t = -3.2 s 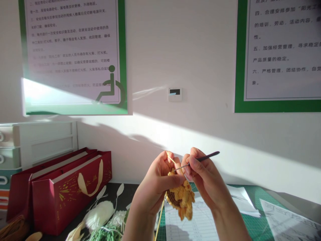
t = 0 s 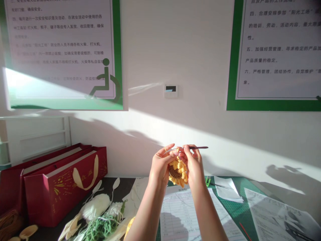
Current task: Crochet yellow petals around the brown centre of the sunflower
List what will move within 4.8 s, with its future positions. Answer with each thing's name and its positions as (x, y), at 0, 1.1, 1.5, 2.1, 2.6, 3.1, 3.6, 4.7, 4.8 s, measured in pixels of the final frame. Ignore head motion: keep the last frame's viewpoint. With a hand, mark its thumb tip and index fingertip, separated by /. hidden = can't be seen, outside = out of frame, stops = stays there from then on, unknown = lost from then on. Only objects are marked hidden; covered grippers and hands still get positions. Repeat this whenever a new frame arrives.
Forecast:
dark-handled crochet hook: (192, 148) (192, 146) (191, 145) (198, 144) (205, 152) (206, 156) (189, 169) (201, 163) (201, 153)
yellow crocheted sunflower with brown centre: (178, 172) (177, 172) (176, 172) (173, 177) (173, 177) (173, 178) (173, 175) (176, 187) (174, 185)
left hand: (172, 146)/(173, 143) (179, 150)/(172, 143) (178, 151)/(172, 143) (176, 152)/(173, 146) (174, 153)/(172, 146) (174, 152)/(171, 144) (175, 150)/(169, 142) (179, 155)/(178, 144) (177, 158)/(177, 144)
right hand: (184, 143)/(186, 148) (184, 142)/(184, 146) (184, 142)/(184, 147) (190, 145)/(190, 148) (191, 150)/(189, 153) (189, 152)/(187, 154) (175, 157)/(175, 157) (186, 156)/(186, 157) (193, 152)/(190, 152)

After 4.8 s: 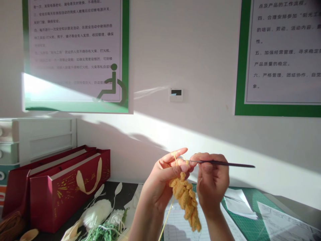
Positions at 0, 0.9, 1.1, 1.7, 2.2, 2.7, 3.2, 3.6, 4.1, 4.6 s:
dark-handled crochet hook: (217, 163) (208, 153) (210, 153) (216, 154) (225, 165) (224, 176) (205, 181) (205, 154) (208, 158) (207, 190)
yellow crocheted sunflower with brown centre: (186, 200) (183, 188) (183, 188) (184, 188) (185, 188) (185, 189) (183, 188) (182, 185) (183, 186) (184, 194)
left hand: (190, 167)/(187, 151) (188, 164)/(184, 157) (187, 164)/(184, 157) (186, 163)/(182, 155) (186, 163)/(183, 156) (187, 164)/(182, 155) (187, 159)/(178, 147) (186, 163)/(180, 157) (186, 159)/(180, 157) (186, 164)/(176, 168)
right hand: (207, 160)/(204, 161) (200, 152)/(199, 155) (202, 152)/(200, 155) (205, 155)/(203, 156) (204, 161)/(200, 163) (198, 167)/(195, 167) (187, 166)/(187, 166) (200, 150)/(195, 158) (193, 154)/(192, 155) (187, 168)/(186, 168)

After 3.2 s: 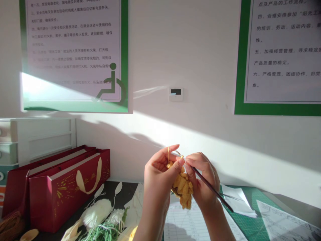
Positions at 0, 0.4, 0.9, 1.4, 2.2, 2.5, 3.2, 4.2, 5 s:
dark-handled crochet hook: (205, 181) (205, 153) (208, 157) (207, 189) (200, 152) (205, 153) (207, 152) (210, 153) (222, 154)
yellow crocheted sunflower with brown centre: (183, 187) (181, 185) (183, 185) (184, 194) (184, 192) (188, 193) (198, 185) (196, 194) (186, 194)
left hand: (186, 159)/(178, 147) (186, 162)/(180, 157) (186, 158)/(179, 156) (186, 163)/(176, 168) (189, 165)/(175, 168) (191, 163)/(174, 167) (154, 143)/(158, 170) (200, 164)/(178, 139) (192, 162)/(176, 144)
right hand: (187, 166)/(186, 166) (200, 149)/(194, 158) (193, 153)/(192, 154) (187, 168)/(185, 167) (193, 152)/(189, 158) (195, 151)/(193, 155) (209, 148)/(205, 154) (206, 150)/(202, 154) (215, 154)/(209, 156)

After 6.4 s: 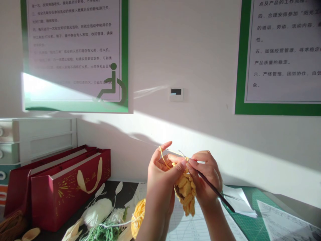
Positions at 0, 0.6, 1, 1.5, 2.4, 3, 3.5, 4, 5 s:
dark-handled crochet hook: (207, 181) (198, 154) (194, 156) (210, 193) (201, 156) (210, 153) (220, 162) (210, 174) (192, 155)
yellow crocheted sunflower with brown centre: (185, 189) (181, 187) (181, 186) (183, 202) (184, 196) (180, 194) (183, 192) (182, 191) (181, 187)
left hand: (189, 159)/(170, 143) (188, 158)/(171, 141) (185, 156)/(170, 141) (193, 165)/(178, 148) (189, 167)/(171, 139) (185, 167)/(174, 146) (183, 163)/(172, 147) (185, 165)/(172, 145) (187, 163)/(174, 143)
right hand: (188, 165)/(189, 167) (198, 149)/(193, 160) (189, 150)/(190, 160) (189, 168)/(192, 170) (192, 155)/(188, 158) (203, 152)/(199, 156) (201, 160)/(196, 163) (187, 166)/(186, 166) (190, 149)/(189, 161)

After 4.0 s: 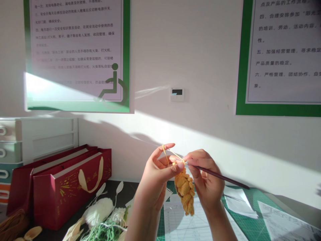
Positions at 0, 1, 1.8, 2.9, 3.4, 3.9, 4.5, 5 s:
dark-handled crochet hook: (213, 173) (194, 155) (212, 193) (209, 153) (216, 154) (219, 157) (220, 158) (223, 176)
yellow crocheted sunflower with brown centre: (185, 190) (183, 186) (183, 203) (191, 190) (186, 190) stops
left hand: (188, 164)/(174, 145) (190, 162)/(176, 142) (195, 168)/(182, 150) (192, 166)/(180, 148) (188, 165)/(179, 150) (189, 165)/(178, 149) stops
right hand: (189, 166)/(189, 166) (192, 149)/(191, 161) (193, 171)/(194, 171) (199, 153)/(199, 155) (202, 156)/(202, 158) (199, 158)/(198, 160) (201, 159)/(199, 160) (198, 166)/(193, 170)

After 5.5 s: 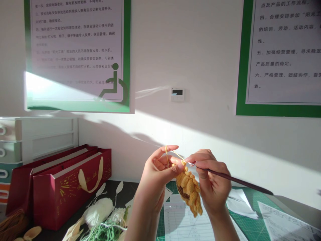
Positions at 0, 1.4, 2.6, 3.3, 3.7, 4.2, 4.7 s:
dark-handled crochet hook: (227, 177) (209, 186) (226, 169) (209, 154) (215, 154) (223, 158) (218, 153)
yellow crocheted sunflower with brown centre: (189, 191) (187, 190) (188, 201) (190, 192) (188, 193) (189, 193) (193, 197)
left hand: (189, 165)/(177, 149) (191, 162)/(174, 143) (193, 165)/(184, 147) (192, 164)/(184, 149) (192, 167)/(185, 154) (191, 163)/(184, 150) (197, 168)/(186, 152)
right hand: (199, 168)/(197, 169) (190, 165)/(190, 169) (207, 164)/(207, 164) (199, 153)/(198, 158) (205, 154)/(205, 158) (205, 158)/(203, 161) (206, 154)/(204, 158)

